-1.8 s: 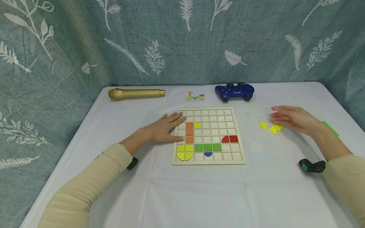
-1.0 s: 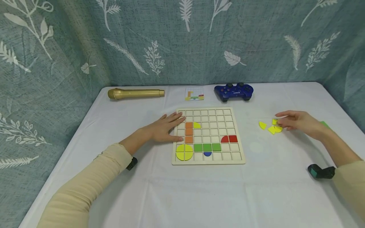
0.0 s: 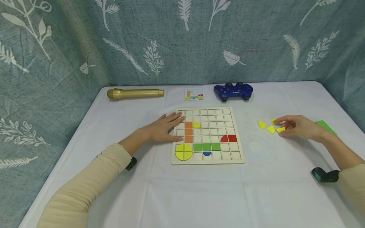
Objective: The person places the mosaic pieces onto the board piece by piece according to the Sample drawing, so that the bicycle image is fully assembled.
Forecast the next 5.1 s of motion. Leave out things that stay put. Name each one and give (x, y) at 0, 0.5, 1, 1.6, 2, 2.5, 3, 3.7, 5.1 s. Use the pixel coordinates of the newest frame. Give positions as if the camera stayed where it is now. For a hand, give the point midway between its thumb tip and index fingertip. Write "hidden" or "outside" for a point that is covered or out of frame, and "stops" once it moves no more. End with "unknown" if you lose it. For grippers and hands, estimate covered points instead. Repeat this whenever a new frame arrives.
yellow quarter-circle mosaic piece: (281, 130) (276, 122) (260, 129) (240, 141) (229, 143) (227, 146) stops
right hand: (265, 128) (263, 122) (247, 126) (230, 138) (220, 141) (217, 143) (216, 142) (212, 138) (254, 113)

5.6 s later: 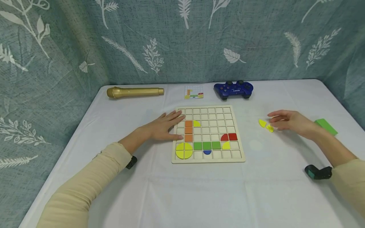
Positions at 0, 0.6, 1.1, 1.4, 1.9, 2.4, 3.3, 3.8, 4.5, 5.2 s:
yellow quarter-circle mosaic piece: (270, 128) (272, 127) (275, 124) (267, 126) (245, 142) (232, 153) (229, 154) stops
right hand: (259, 119) (257, 125) (262, 124) (256, 125) (236, 141) (224, 151) (221, 150) (222, 149) (219, 149) (249, 121)

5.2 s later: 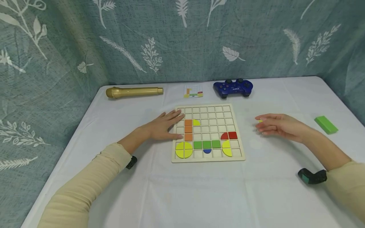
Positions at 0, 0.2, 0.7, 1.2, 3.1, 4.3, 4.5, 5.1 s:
yellow quarter-circle mosaic piece: (275, 117) (275, 117) (275, 117) (270, 116) (241, 138) (235, 144) stops
right hand: (249, 120) (257, 115) (270, 110) (260, 112) (232, 137) (227, 133) (235, 123) (255, 109)

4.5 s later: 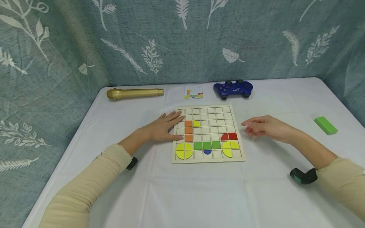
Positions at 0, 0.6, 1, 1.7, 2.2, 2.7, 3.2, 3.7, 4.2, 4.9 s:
yellow quarter-circle mosaic piece: (262, 122) (262, 122) (262, 122) (262, 121) (266, 115) (262, 119) (262, 118) (259, 121) (256, 122) (249, 137)
right hand: (235, 124) (255, 109) (251, 117) (249, 119) (250, 118) (248, 119) (245, 121) (244, 121) (245, 122) (238, 135)

